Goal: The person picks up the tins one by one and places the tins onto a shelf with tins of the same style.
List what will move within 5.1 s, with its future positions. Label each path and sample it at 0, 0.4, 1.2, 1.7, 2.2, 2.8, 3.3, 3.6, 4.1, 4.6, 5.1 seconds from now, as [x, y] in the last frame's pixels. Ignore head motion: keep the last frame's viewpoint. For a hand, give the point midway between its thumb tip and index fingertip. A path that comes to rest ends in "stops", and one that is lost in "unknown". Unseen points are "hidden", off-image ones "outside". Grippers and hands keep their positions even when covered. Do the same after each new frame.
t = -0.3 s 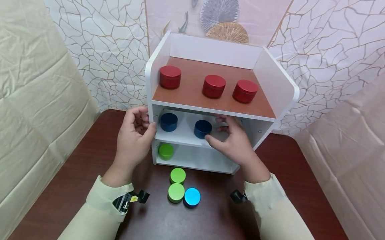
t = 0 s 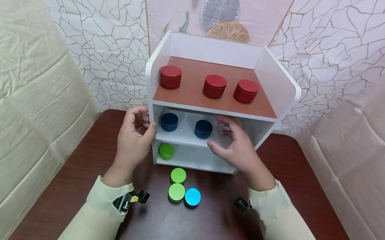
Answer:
blue round tin: [192, 198] [192, 198] [192, 198] [192, 198] [192, 198] [192, 198] [192, 198] [193, 198] [194, 195] [195, 193] [196, 188]
right hand: [216, 130] [219, 142] [206, 171] [199, 185] [197, 190] [195, 197] [196, 198] [196, 197] [197, 194] [198, 192] [199, 187]

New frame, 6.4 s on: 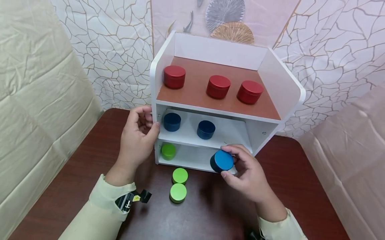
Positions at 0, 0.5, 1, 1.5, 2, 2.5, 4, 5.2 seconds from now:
blue round tin: [222, 161] [229, 148] [230, 138] [231, 133] stops
right hand: [225, 160] [232, 146] [233, 136] [235, 129] [236, 129] [236, 129] [227, 149] [190, 178]

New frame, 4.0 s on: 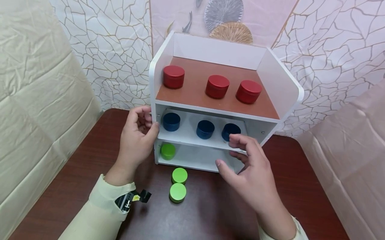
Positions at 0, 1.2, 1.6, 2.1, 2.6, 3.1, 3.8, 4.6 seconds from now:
right hand: [226, 148] [190, 177] [184, 185] [181, 191] [180, 191] [179, 193] [178, 194] [178, 197]

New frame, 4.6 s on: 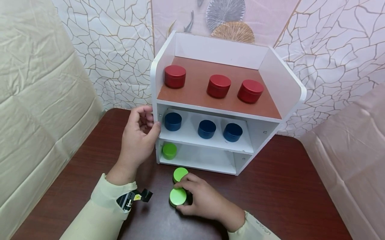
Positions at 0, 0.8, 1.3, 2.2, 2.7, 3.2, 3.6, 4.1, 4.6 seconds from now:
green round tin: [177, 197] [178, 197] [182, 192] [193, 174] [196, 163] [198, 158] [197, 155] stops
right hand: [179, 197] [181, 196] [184, 191] [195, 173] [198, 163] [199, 155] [199, 152] stops

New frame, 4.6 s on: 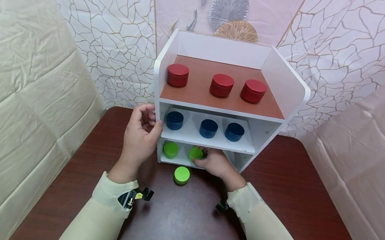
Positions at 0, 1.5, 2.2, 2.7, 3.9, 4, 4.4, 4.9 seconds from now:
right hand: [197, 152] [203, 155] [201, 165] [196, 170] [187, 175] stops

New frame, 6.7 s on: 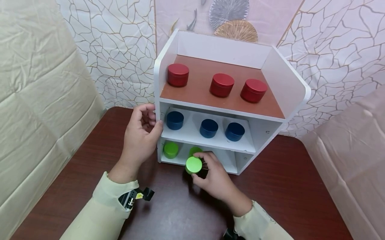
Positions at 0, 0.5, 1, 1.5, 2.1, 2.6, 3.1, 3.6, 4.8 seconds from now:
green round tin: [193, 165] [201, 159] [208, 156] [213, 154] [217, 155] stops
right hand: [197, 165] [205, 160] [211, 154] [217, 152] [223, 153] [224, 154] stops

